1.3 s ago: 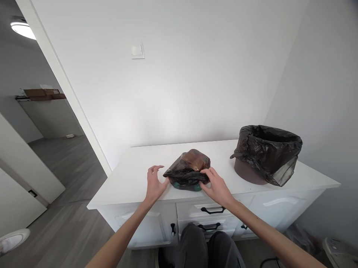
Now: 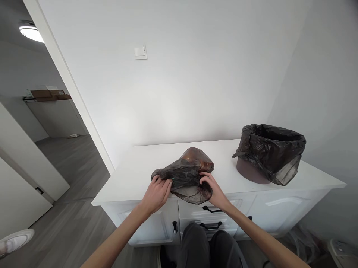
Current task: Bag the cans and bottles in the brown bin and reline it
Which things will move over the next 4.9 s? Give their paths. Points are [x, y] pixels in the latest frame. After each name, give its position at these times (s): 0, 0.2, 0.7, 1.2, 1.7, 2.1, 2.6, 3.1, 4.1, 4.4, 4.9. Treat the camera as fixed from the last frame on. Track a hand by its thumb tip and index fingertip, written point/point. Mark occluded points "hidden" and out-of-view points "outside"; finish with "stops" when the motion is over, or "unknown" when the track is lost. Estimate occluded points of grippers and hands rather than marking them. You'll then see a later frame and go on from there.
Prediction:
loose black trash bag: [187, 175] [186, 176] [191, 174] [195, 172] [198, 174] [196, 170] [197, 170] [192, 168] [180, 174] [182, 178] [182, 180]
orange soda can: hidden hidden hidden hidden hidden [209, 172] [209, 174] [205, 170] [124, 165] [132, 162] [133, 159]
left hand: [169, 187]/[174, 184] [160, 185]/[167, 178] [176, 182]/[186, 171] [186, 173]/[191, 161] [198, 175]/[198, 171] [211, 176]/[208, 157] [213, 176]/[211, 159] [208, 173]/[205, 158] [124, 160]/[119, 159] [136, 156]/[130, 156] [140, 150]/[132, 146]
right hand: [201, 190]/[201, 186] [201, 189]/[201, 186] [206, 189]/[205, 185] [215, 194]/[210, 189] [221, 190]/[214, 177] [218, 176]/[214, 163] [219, 176]/[214, 172] [219, 175]/[216, 173] [215, 179]/[213, 178] stops

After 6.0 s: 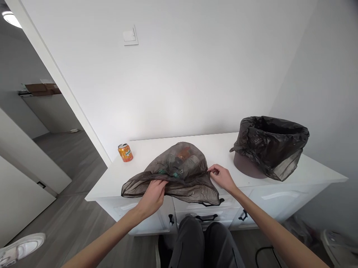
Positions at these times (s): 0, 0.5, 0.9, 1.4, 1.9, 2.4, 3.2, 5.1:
clear bottle with teal cap: [185, 168] [187, 166] [187, 169] [156, 186] [106, 159] [118, 158] [123, 151] [123, 151]
left hand: [164, 187]/[173, 182] [179, 173]/[175, 171] [179, 179]/[175, 185] [135, 184]/[134, 179] [101, 147]/[96, 149] [115, 142]/[110, 146] [161, 215]/[172, 211] unknown

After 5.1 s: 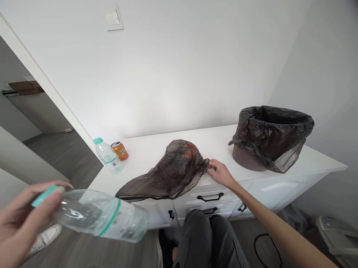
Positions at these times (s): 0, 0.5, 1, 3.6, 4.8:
orange soda can: [189, 152] [189, 152] [189, 152] [143, 167] [129, 155]
clear bottle with teal cap: hidden [87, 172] [93, 167] stops

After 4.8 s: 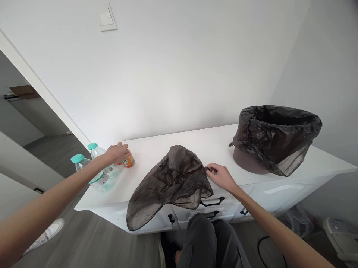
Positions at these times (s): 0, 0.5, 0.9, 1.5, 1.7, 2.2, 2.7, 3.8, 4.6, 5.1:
loose black trash bag: [172, 181] [172, 182] [174, 192] [172, 198] [173, 202] [183, 194] [187, 187] [179, 181] [180, 175] [185, 189]
left hand: [130, 152]/[127, 150] [142, 154]/[142, 149] [163, 197]/[167, 183] [163, 179]/[166, 174] [168, 202]/[174, 187] [172, 240]/[184, 206] [159, 212]/[178, 206] [146, 193]/[149, 192] [181, 178]/[182, 166] [156, 169]/[159, 161]
right hand: [208, 171]/[206, 173] [208, 171]/[206, 173] [206, 209]/[202, 211] [186, 193]/[181, 176] [184, 196]/[183, 178] [206, 182]/[206, 170] [226, 198]/[214, 176] [218, 177]/[221, 181] [214, 177]/[216, 176] [213, 202]/[221, 205]

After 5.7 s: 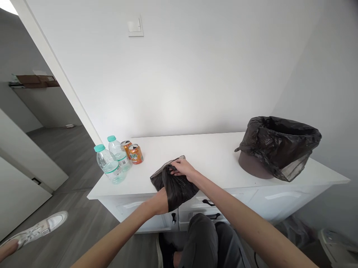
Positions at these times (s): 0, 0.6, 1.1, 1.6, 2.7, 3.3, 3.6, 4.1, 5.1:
loose black trash bag: [173, 184] [169, 183] [171, 178] [169, 175] [171, 176] [175, 166] [183, 160] [206, 154] [226, 144]
left hand: [177, 199]/[189, 188] [164, 207]/[173, 187] [156, 179]/[155, 167] [171, 181]/[175, 170] [159, 180]/[159, 164] [152, 173]/[152, 164] [153, 172]/[152, 165] [155, 172]/[154, 167] [156, 173]/[158, 171]
right hand: [170, 163]/[170, 166] [165, 172]/[171, 157] [178, 170]/[178, 174] [177, 167]/[177, 165] [165, 188]/[166, 173] [169, 180]/[172, 170] [180, 172]/[181, 165] [207, 163]/[206, 158] [218, 151]/[220, 148]

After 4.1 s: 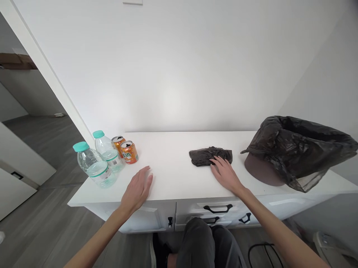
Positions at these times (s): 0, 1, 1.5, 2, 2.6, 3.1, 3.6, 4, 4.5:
loose black trash bag: [210, 156] [232, 145] [235, 145] stops
brown bin with black liner: [296, 153] [296, 153] [296, 153] [288, 155] [241, 154] [197, 151] stops
left hand: [152, 178]/[151, 170] [153, 179]/[155, 175] [153, 180]/[155, 177] [153, 181]/[153, 173] [152, 182]/[152, 175] [153, 182]/[153, 175] [159, 182]/[160, 175] [199, 193]/[207, 180] [129, 194]/[134, 184]
right hand: [212, 167]/[210, 161] [223, 153]/[225, 150] [223, 156]/[227, 152] [284, 145]/[284, 127] [259, 145]/[255, 148] [208, 167]/[224, 126] [222, 178]/[227, 159] [223, 175]/[221, 162] [225, 176]/[221, 165]

